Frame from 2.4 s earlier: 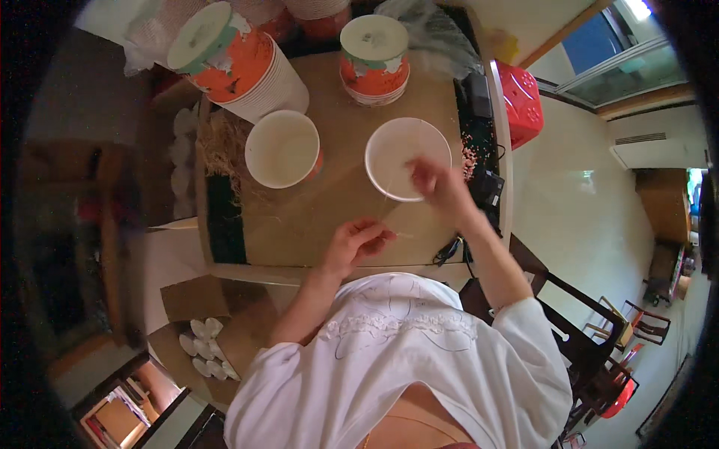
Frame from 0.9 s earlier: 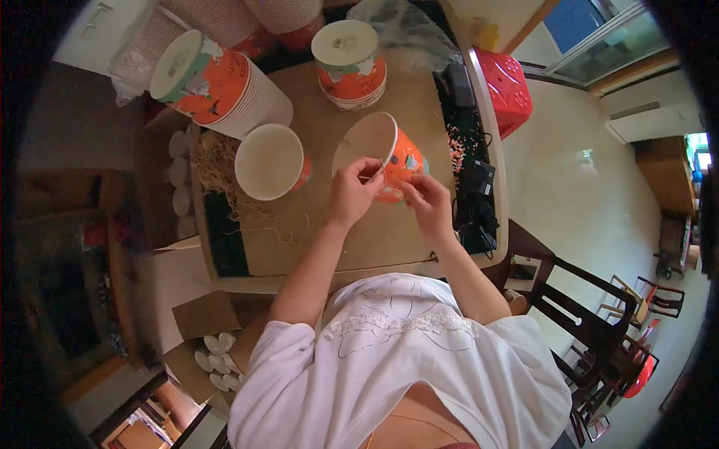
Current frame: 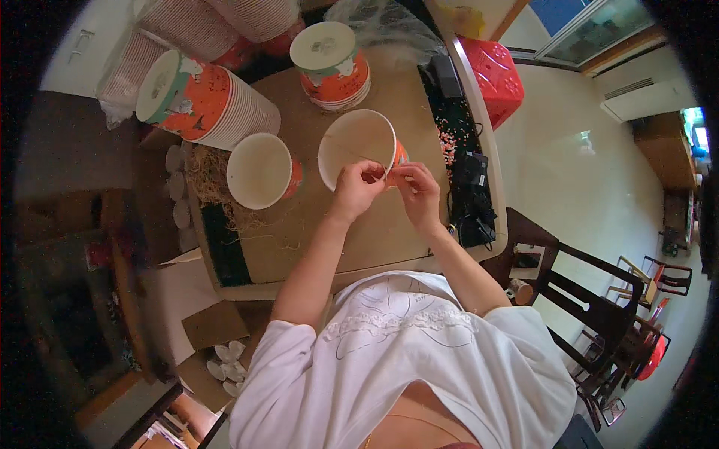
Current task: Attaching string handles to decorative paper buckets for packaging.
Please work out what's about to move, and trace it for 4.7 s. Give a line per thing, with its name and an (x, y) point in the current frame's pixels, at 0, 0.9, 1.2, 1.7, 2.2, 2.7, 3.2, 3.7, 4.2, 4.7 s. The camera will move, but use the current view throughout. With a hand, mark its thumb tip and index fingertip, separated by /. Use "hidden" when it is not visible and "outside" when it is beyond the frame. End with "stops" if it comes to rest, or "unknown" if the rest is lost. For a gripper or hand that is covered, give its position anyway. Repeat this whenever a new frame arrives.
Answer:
thin tan string handle: (385, 177) (383, 195) (389, 202) (396, 206) (390, 201) (391, 179) (392, 172) (391, 173) (391, 179) (394, 193)
left hand: (387, 184)/(385, 173) (355, 171)/(352, 163) (390, 208)/(391, 195) (390, 214)/(394, 203) (390, 201)/(380, 204) (376, 177)/(381, 164) (378, 174)/(386, 158) (381, 181)/(389, 163) (384, 185)/(392, 166) (392, 188)/(392, 185)
right hand: (396, 177)/(395, 172) (404, 194)/(410, 191) (397, 203)/(405, 199) (395, 209)/(402, 205) (392, 208)/(391, 205) (401, 177)/(404, 177) (398, 169)/(401, 168) (397, 176)/(398, 174) (398, 177)/(401, 175) (399, 192)/(398, 192)

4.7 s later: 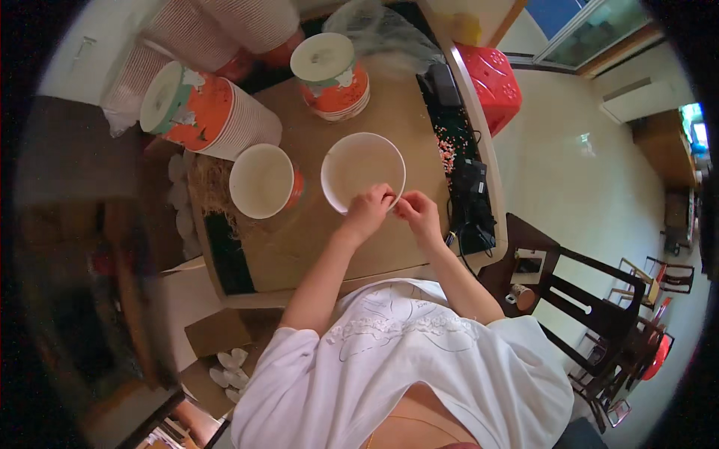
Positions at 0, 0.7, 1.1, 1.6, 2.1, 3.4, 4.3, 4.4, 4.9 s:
orange decorated paper bucket: (363, 173) (368, 174) (370, 160) (368, 161) (366, 164) (362, 171) (356, 182) stops
thin tan string handle: (393, 202) (393, 192) (382, 196) (376, 198) (376, 199) (387, 196) (385, 187) stops
left hand: (391, 198)/(392, 194) (388, 192)/(385, 187) (375, 209)/(368, 211) (360, 211)/(352, 210) (347, 179)/(349, 173) (385, 202)/(388, 198) (379, 187)/(383, 192) stops
right hand: (399, 201)/(398, 201) (399, 193)/(402, 189) (388, 185)/(392, 186) (387, 183)/(389, 184) (388, 187)/(392, 187) (395, 186)/(394, 184) (391, 198)/(388, 187) (392, 200)/(388, 188) (387, 196)/(388, 193)

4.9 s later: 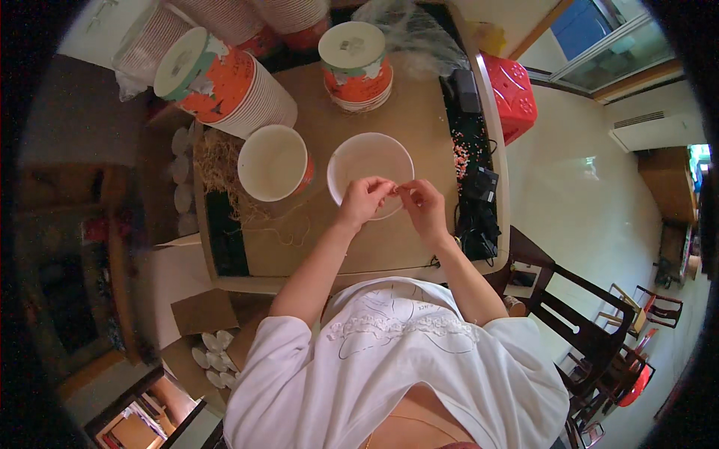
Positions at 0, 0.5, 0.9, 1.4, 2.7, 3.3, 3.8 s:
orange decorated paper bucket: (370, 175) (369, 175) (374, 177) (374, 187) (372, 202) (380, 204) (387, 218)
thin tan string handle: (395, 189) (394, 190) (395, 188) (393, 189) (404, 200) (379, 172) hidden
left hand: (391, 188)/(393, 188) (389, 188)/(392, 187) (388, 184)/(390, 184) (388, 182)/(386, 182) (394, 206)/(391, 207) (342, 183)/(342, 174) (361, 201)/(364, 215)
right hand: (400, 193)/(401, 191) (398, 195)/(400, 191) (399, 195)/(401, 191) (401, 194)/(401, 191) (415, 201)/(415, 196) (418, 173)/(417, 165) (416, 193)/(415, 199)

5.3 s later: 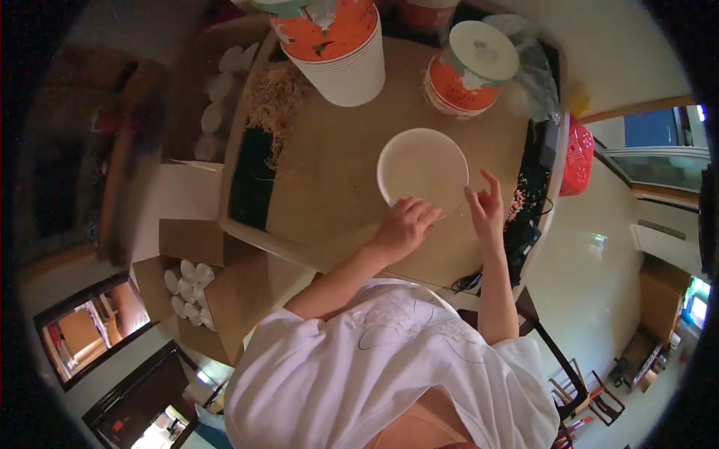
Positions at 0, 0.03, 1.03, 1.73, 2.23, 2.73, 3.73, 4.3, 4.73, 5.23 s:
thin tan string handle: hidden hidden (409, 246) (427, 251) (430, 253) (439, 250) (423, 253) stops
left hand: (420, 221)/(429, 214) (421, 224)/(429, 217) (411, 249)/(409, 241) (430, 245)/(419, 260) (427, 250)/(422, 254) (436, 243)/(426, 252) (431, 193)/(433, 185) (434, 206)/(440, 192) (435, 208)/(443, 196) (439, 211)/(447, 198)
right hand: (473, 190)/(481, 174) (470, 192)/(478, 175) (403, 256)/(407, 229) (433, 261)/(436, 255) (434, 258)/(437, 255) (445, 258)/(444, 254) (446, 206)/(449, 202) (447, 217)/(452, 211) (452, 207)/(457, 203) (451, 205)/(455, 203)

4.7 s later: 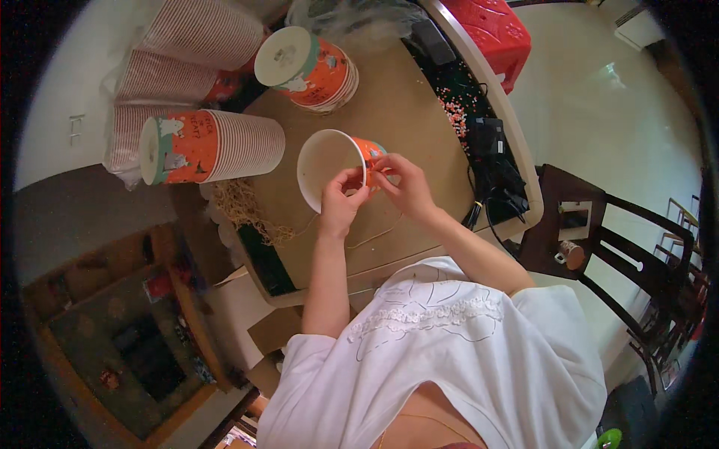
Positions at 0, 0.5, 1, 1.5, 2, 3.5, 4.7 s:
orange decorated paper bucket: (340, 171) (341, 172) (342, 180) (347, 183) (352, 184) (342, 191) (340, 189)
thin tan string handle: (384, 230) (389, 227) (397, 216) (378, 206) (368, 233) (375, 229) (374, 222)
left hand: (368, 187)/(368, 172) (373, 187)/(371, 171) (377, 179)/(379, 176) (365, 171)/(367, 172) (369, 180)/(373, 177) (386, 176)/(385, 183) (373, 180)/(373, 179)
right hand: (377, 175)/(379, 169) (379, 173)/(380, 169) (388, 176)/(386, 170) (389, 198)/(390, 185) (374, 226)/(374, 219) (375, 174)/(376, 171) (366, 171)/(371, 165)

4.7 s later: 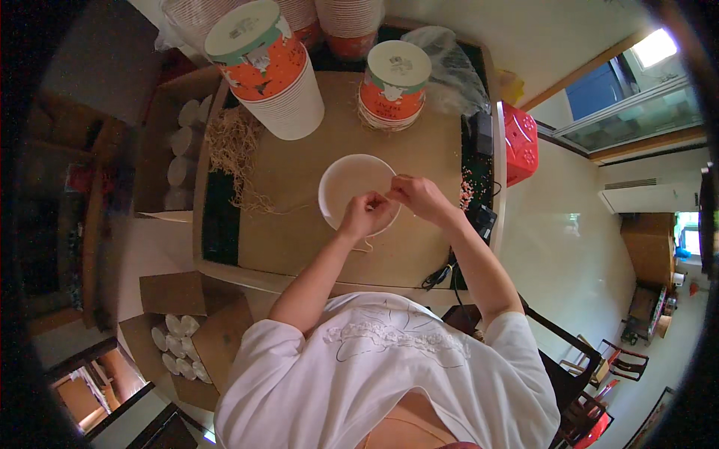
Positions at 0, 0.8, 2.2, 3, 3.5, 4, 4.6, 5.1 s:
orange decorated paper bucket: (359, 195) (357, 186) (358, 168) (360, 188) (355, 193) stops
thin tan string handle: (368, 240) (357, 239) (375, 190) (390, 199) (390, 197) (384, 203) stops
left hand: (386, 205)/(385, 204) (387, 204)/(384, 198) (375, 195)/(379, 192) (384, 197)/(386, 204) (382, 196)/(384, 201) (379, 205)/(382, 205) (376, 199)/(377, 198) (374, 198)/(374, 194)
right hand: (392, 194)/(397, 193) (405, 203)/(407, 201) (384, 187)/(385, 187) (394, 204)/(397, 199) (395, 210)/(394, 201) (390, 208)/(390, 203) stops

